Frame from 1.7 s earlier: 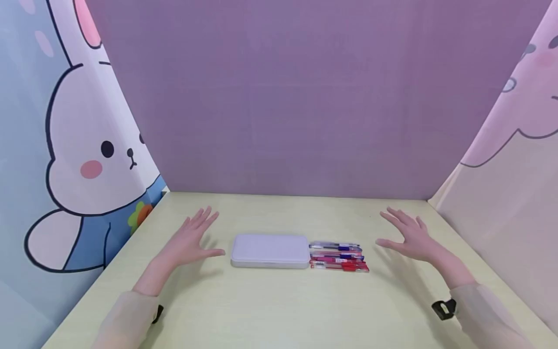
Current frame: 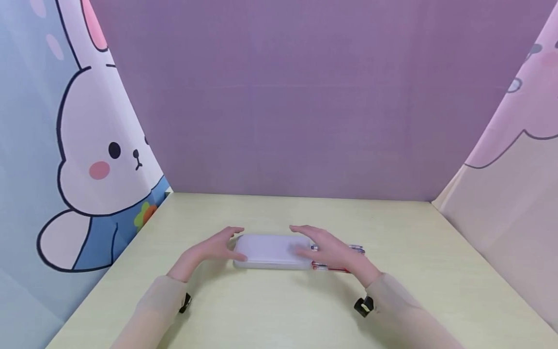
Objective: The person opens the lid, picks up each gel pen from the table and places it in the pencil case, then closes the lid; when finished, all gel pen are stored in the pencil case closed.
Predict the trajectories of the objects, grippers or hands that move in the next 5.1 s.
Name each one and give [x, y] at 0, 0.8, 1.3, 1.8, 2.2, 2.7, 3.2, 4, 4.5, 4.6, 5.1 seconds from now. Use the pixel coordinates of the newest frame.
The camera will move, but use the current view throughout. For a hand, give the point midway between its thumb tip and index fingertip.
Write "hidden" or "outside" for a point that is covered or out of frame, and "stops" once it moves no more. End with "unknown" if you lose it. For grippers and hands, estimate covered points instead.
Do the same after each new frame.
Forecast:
translucent white pencil case: [272, 252] [274, 251] [274, 251] [272, 249] [270, 245] [271, 242] [269, 241] [275, 246] stops
left hand: [242, 243] [242, 248] [242, 249] [242, 247] [241, 243] [242, 237] [241, 238] [239, 243] [242, 256] stops
right hand: [291, 241] [276, 257] [277, 259] [278, 254] [275, 247] [276, 243] [274, 240] [277, 229] [284, 221] [288, 219] [304, 215]

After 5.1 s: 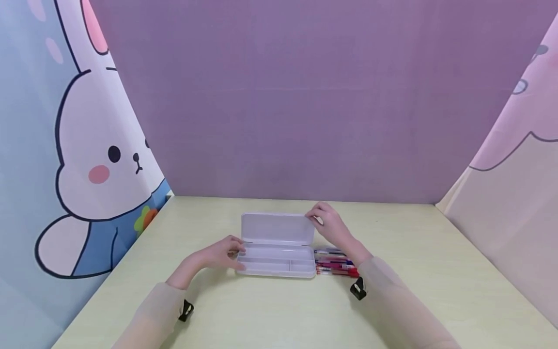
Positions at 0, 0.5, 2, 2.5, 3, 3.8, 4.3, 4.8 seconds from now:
clear white gel pen: [330, 249] [330, 249] [330, 249] [330, 249] [330, 249] [339, 248] [340, 247] [346, 240]
right hand: [306, 219] [310, 218] [317, 224] [333, 229] [346, 240] [353, 249] [353, 249] [358, 242]

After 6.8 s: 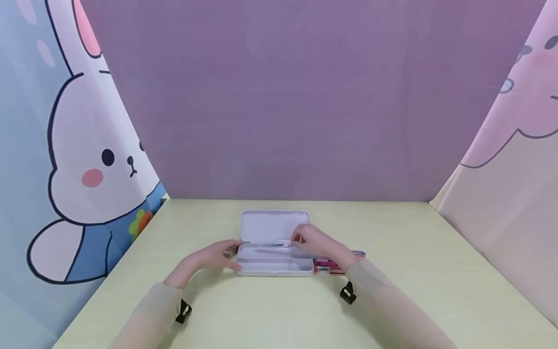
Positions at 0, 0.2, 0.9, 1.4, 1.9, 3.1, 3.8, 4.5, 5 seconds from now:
right hand: [290, 244] [288, 246] [288, 247] [290, 248] [292, 245] [324, 239] [344, 246] [351, 251] [352, 252]

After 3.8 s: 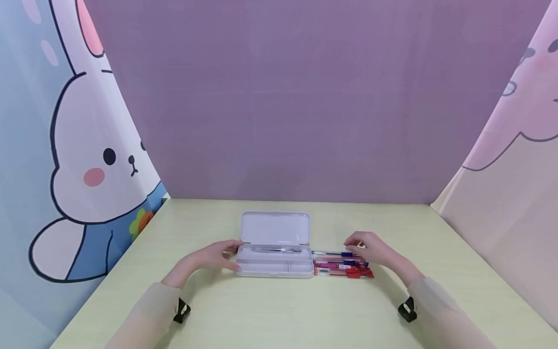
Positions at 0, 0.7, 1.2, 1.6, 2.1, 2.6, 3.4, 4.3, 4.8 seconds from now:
blue gel pen: [338, 253] [338, 253] [339, 252] [339, 251] [340, 251] [339, 245] [321, 241] [291, 243] [280, 246]
right hand: [345, 247] [352, 252] [353, 253] [355, 252] [356, 252] [357, 246] [340, 241] [308, 244] [298, 245]

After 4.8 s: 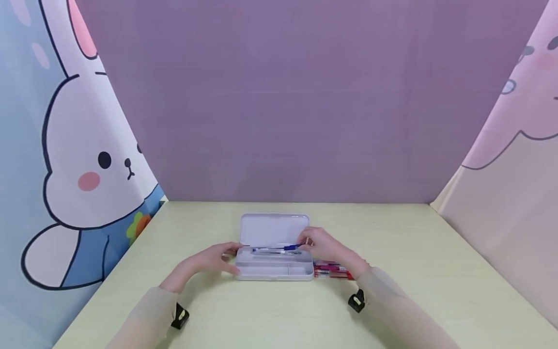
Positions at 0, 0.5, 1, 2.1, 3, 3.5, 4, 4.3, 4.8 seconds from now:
right hand: [298, 247] [294, 252] [292, 254] [294, 253] [311, 244] [326, 241] [340, 245] [347, 248] [352, 256]

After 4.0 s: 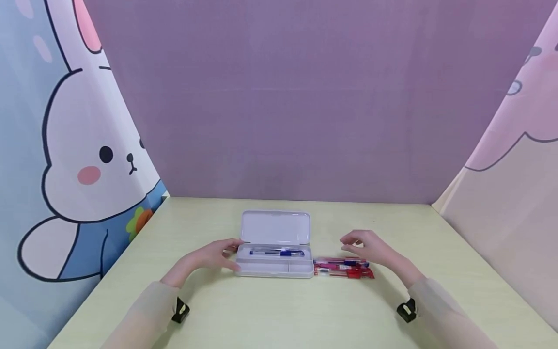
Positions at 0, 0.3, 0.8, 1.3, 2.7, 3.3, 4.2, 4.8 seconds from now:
pink gel pen: [339, 258] [339, 258] [339, 258] [341, 259] [345, 252] [339, 238] [310, 239] [291, 243]
right hand: [340, 246] [347, 250] [352, 258] [352, 259] [357, 251] [349, 243] [320, 242] [302, 245]

